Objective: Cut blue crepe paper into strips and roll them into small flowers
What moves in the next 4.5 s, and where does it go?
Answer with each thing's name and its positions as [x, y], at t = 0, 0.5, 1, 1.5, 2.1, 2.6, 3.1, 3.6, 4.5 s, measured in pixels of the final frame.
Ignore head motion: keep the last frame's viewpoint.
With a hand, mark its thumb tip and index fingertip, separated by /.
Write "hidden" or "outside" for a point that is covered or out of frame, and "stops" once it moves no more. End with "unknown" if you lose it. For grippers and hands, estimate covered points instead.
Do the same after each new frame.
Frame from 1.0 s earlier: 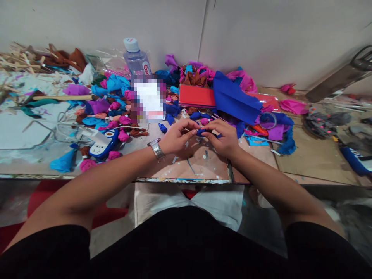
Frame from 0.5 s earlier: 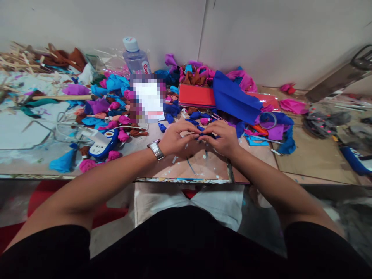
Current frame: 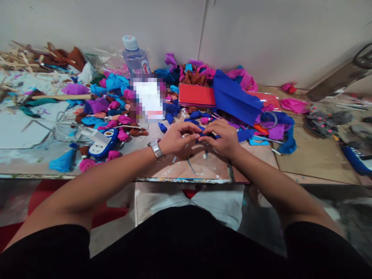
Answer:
right hand: [198, 139]/[202, 135] [201, 135]/[202, 133] [201, 137]/[201, 135] [201, 136]/[202, 136] [201, 137]/[197, 127] [201, 136]/[200, 132] stops

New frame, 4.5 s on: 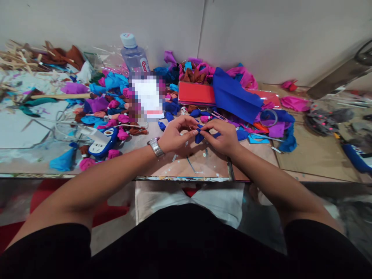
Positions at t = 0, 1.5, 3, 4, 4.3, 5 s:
right hand: [201, 133]/[201, 132] [201, 131]/[203, 133] [206, 128]/[202, 124] [197, 138]/[200, 134] [197, 139]/[200, 133] [202, 132]/[202, 131]

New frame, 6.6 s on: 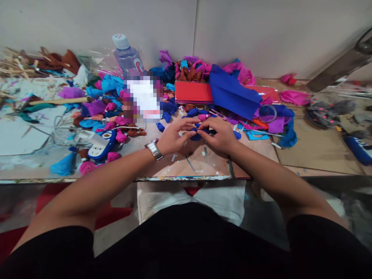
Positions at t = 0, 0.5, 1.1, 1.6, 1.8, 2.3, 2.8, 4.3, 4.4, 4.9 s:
left hand: [198, 134]/[201, 122] [197, 133]/[201, 117] [189, 137]/[199, 124] [196, 134]/[198, 121] [198, 134]/[198, 123] [195, 127]/[196, 124] stops

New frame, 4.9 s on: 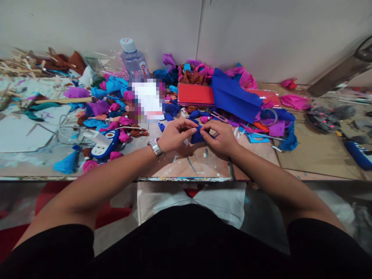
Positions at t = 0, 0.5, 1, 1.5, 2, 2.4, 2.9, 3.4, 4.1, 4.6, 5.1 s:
left hand: [199, 130]/[197, 127] [199, 132]/[199, 122] [200, 141]/[202, 128] [201, 135]/[200, 135] [199, 128]/[199, 130] [198, 128]/[199, 130] [198, 131]/[199, 134] [199, 134]/[199, 126] [197, 129]/[197, 126] [199, 133]/[197, 126] [200, 134]/[196, 127]
right hand: [200, 132]/[201, 133] [201, 134]/[195, 130] [205, 128]/[203, 127] [200, 132]/[200, 131] [199, 135]/[198, 128] [201, 133]/[200, 131] [201, 133]/[194, 127] [200, 133]/[198, 128] [201, 132]/[201, 130] stops

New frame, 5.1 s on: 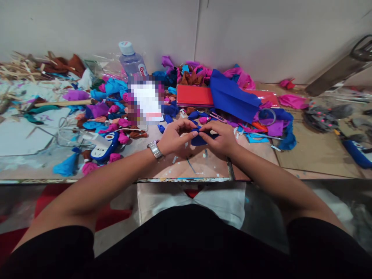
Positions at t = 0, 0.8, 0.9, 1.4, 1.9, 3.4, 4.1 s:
left hand: [199, 134]/[195, 128] [197, 138]/[201, 121] [198, 137]/[200, 119] [198, 142]/[202, 130] [200, 138]/[200, 130] [198, 135]/[199, 131] [193, 125]/[192, 123]
right hand: [199, 134]/[199, 133] [197, 138]/[194, 130] [198, 137]/[193, 131] [203, 133]/[202, 128] [196, 144]/[200, 136] [199, 135]/[201, 133] [201, 131]/[203, 122]

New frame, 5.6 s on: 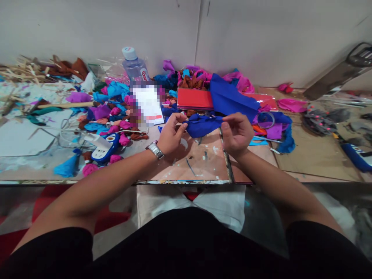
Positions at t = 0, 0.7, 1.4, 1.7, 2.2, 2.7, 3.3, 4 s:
blue crepe paper strip: [203, 126] [201, 140] [200, 143] [201, 144] [201, 143] [200, 140] [200, 143] [201, 145]
left hand: [189, 124]/[187, 119] [197, 136]/[197, 131] [197, 137]/[199, 126] [199, 141]/[200, 126] [199, 140]/[200, 126] [195, 131]/[195, 129] [196, 132]/[197, 130] [196, 135]/[198, 131]
right hand: [221, 125]/[220, 121] [199, 136]/[200, 134] [198, 137]/[195, 131] [200, 138]/[197, 134] [200, 138]/[198, 135] [200, 137]/[199, 133] [199, 137]/[199, 133] [198, 138]/[200, 138]

